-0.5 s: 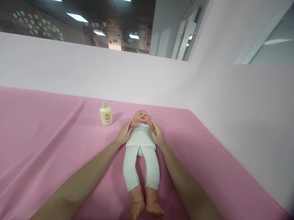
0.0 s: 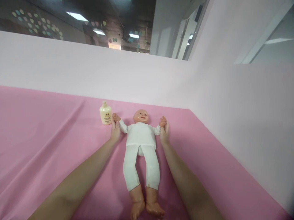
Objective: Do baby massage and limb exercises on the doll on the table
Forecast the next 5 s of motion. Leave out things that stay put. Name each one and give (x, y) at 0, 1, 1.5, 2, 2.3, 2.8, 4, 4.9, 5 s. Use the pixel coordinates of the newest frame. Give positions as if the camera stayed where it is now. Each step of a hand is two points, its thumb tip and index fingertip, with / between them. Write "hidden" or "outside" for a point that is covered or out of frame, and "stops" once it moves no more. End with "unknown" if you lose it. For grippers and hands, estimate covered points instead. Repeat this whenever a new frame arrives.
right hand: (160, 126)/(164, 117) (154, 131)/(151, 121) (153, 132)/(148, 123) (159, 127)/(163, 117) (166, 128)/(170, 121) (155, 129)/(155, 120) (165, 127)/(169, 120) (154, 131)/(153, 121) (154, 132)/(151, 121)

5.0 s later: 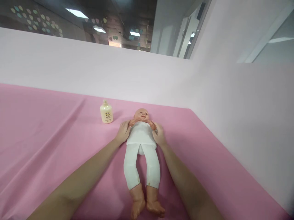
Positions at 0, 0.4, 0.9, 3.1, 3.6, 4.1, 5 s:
left hand: (131, 125)/(133, 120) (131, 124)/(132, 120) (117, 119)/(117, 117) unknown
right hand: (154, 131)/(151, 121) (154, 130)/(153, 120) (163, 126)/(167, 118) (167, 127)/(169, 121) (159, 126)/(162, 117) (152, 132)/(147, 122) (166, 126)/(169, 119)

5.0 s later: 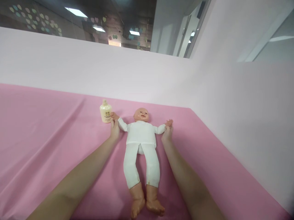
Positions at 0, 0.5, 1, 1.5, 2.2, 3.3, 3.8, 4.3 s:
left hand: (116, 119)/(117, 116) (128, 122)/(129, 118) (133, 127)/(135, 122) (121, 119)/(121, 115) (121, 119)/(121, 116) (125, 121)/(125, 117) (115, 118)/(117, 117) (123, 120)/(123, 116)
right hand: (166, 125)/(169, 119) (156, 126)/(159, 117) (153, 131)/(147, 122) (159, 126)/(163, 116) (157, 127)/(160, 117) (156, 128)/(158, 117) (165, 125)/(169, 118) (161, 125)/(165, 116)

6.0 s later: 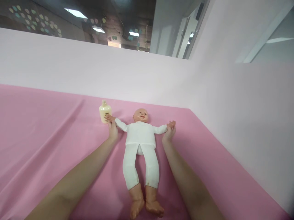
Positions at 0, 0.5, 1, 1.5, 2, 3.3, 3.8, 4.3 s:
left hand: (113, 119)/(114, 118) (130, 125)/(131, 120) (133, 127)/(133, 122) (121, 120)/(121, 116) (117, 119)/(118, 118) (125, 122)/(126, 119) unknown
right hand: (168, 127)/(172, 121) (154, 129)/(156, 119) (152, 131)/(148, 121) (160, 126)/(164, 117) (164, 126)/(169, 118) (155, 127)/(159, 117) (165, 126)/(170, 121) (157, 125)/(164, 117)

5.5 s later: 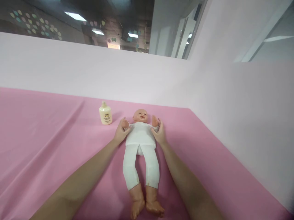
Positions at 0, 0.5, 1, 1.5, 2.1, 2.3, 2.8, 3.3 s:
left hand: (131, 126)/(127, 119) (134, 128)/(132, 120) (129, 124)/(128, 118) (128, 124)/(127, 118) (135, 134)/(132, 131) (136, 135)/(133, 131) (131, 125)/(124, 115) (129, 125)/(127, 118)
right hand: (151, 127)/(156, 119) (148, 131)/(149, 121) (154, 126)/(156, 117) (155, 126)/(157, 119) (150, 133)/(150, 131) (148, 136)/(149, 134) (154, 126)/(156, 116) (155, 127)/(154, 121)

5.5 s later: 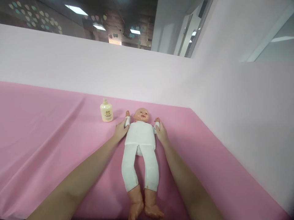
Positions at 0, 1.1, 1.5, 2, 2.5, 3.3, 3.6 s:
left hand: (128, 124)/(127, 117) (132, 125)/(130, 118) (129, 123)/(127, 115) (128, 126)/(127, 116) (135, 131)/(135, 125) (130, 122)/(127, 113) (129, 123)/(129, 116)
right hand: (156, 125)/(158, 117) (152, 126)/(157, 117) (154, 126)/(155, 118) (155, 126)/(156, 118) (148, 130)/(150, 121) (155, 126)/(157, 115) (154, 127)/(156, 118)

